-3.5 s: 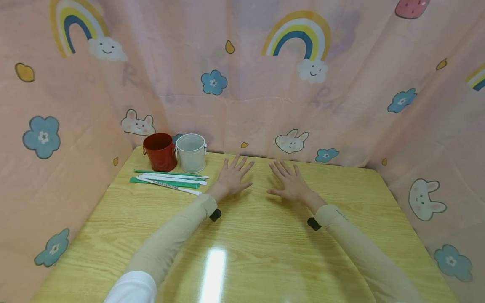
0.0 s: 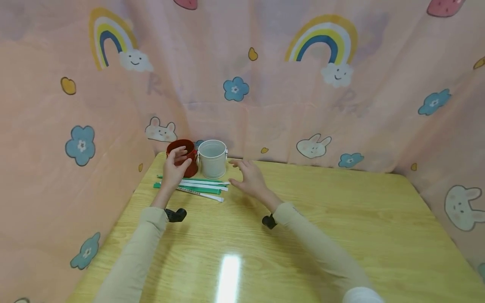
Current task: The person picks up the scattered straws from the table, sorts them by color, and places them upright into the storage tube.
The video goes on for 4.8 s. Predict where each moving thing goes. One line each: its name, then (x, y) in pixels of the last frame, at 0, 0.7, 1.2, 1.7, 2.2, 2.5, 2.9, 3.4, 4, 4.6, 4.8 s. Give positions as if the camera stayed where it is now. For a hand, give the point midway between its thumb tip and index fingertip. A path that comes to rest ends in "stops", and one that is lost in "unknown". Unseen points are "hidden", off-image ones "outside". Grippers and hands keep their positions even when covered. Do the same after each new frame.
left hand: (196, 153) (178, 152) (178, 151) (183, 153) stops
right hand: (236, 170) (226, 175) (217, 181) (213, 187) (214, 189) (214, 190) (214, 191) (217, 188) (212, 190) (214, 190) (219, 191)

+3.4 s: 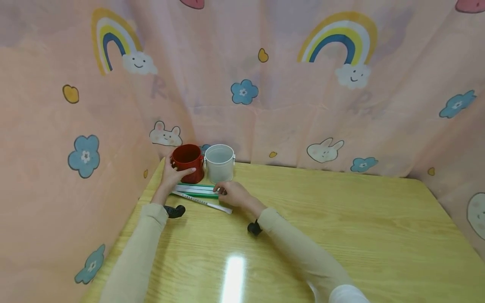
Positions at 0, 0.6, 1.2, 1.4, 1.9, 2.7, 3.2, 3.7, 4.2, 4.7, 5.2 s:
green wrapped straw: (196, 194) (196, 194) (198, 194) (202, 193) (218, 188) (215, 161) (209, 137) (210, 128) (210, 122) (204, 133) (197, 148)
right hand: (224, 194) (220, 196) (222, 196) (227, 197) (244, 194) (234, 175) (220, 154) (214, 140) (210, 135) (203, 144) (201, 145)

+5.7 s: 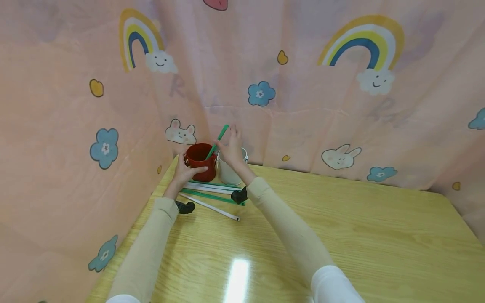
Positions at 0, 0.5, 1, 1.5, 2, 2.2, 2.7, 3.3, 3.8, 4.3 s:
right hand: (230, 131) (228, 137) (227, 152) (227, 170) (229, 183) (229, 186) (228, 193) (226, 198) stops

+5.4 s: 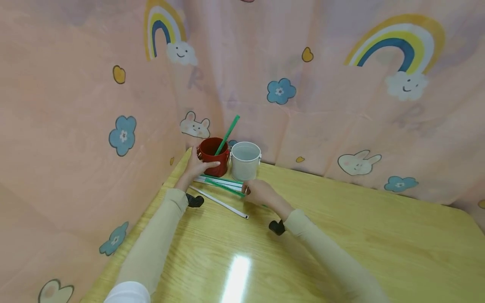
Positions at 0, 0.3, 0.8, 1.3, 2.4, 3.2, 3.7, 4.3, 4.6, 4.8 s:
green wrapped straw: (238, 194) (245, 188) (245, 172) (240, 153) (242, 118) (236, 127) (234, 132) (228, 141) stops
right hand: (251, 196) (256, 190) (255, 176) (249, 159) (246, 125) (240, 132) (238, 138) (238, 140) (238, 146) (236, 157)

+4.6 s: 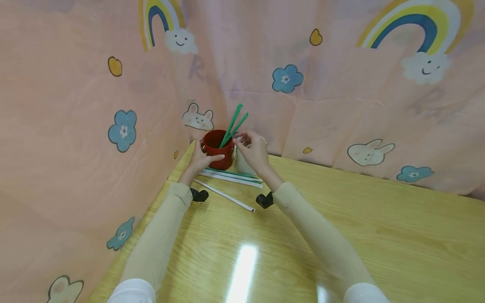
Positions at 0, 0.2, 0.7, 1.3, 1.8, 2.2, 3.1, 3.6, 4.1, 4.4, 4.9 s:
green wrapped straw: (233, 176) (233, 176) (233, 176) (232, 178) (232, 179) (231, 180) (236, 181) (242, 180) (244, 165) (238, 155) (239, 131)
right hand: (242, 139) (241, 150) (239, 172) (243, 178) (242, 180) (242, 181) (252, 183) (264, 186) (258, 171) (252, 160) (250, 139)

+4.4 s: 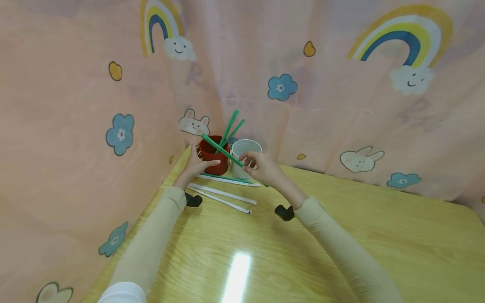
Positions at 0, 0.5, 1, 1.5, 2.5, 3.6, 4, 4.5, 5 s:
green wrapped straw: (234, 160) (235, 136) (242, 114) (244, 116) (229, 140) stops
right hand: (247, 164) (246, 144) (246, 125) (243, 127) (240, 142) (235, 164) (230, 172) (230, 180) (235, 183)

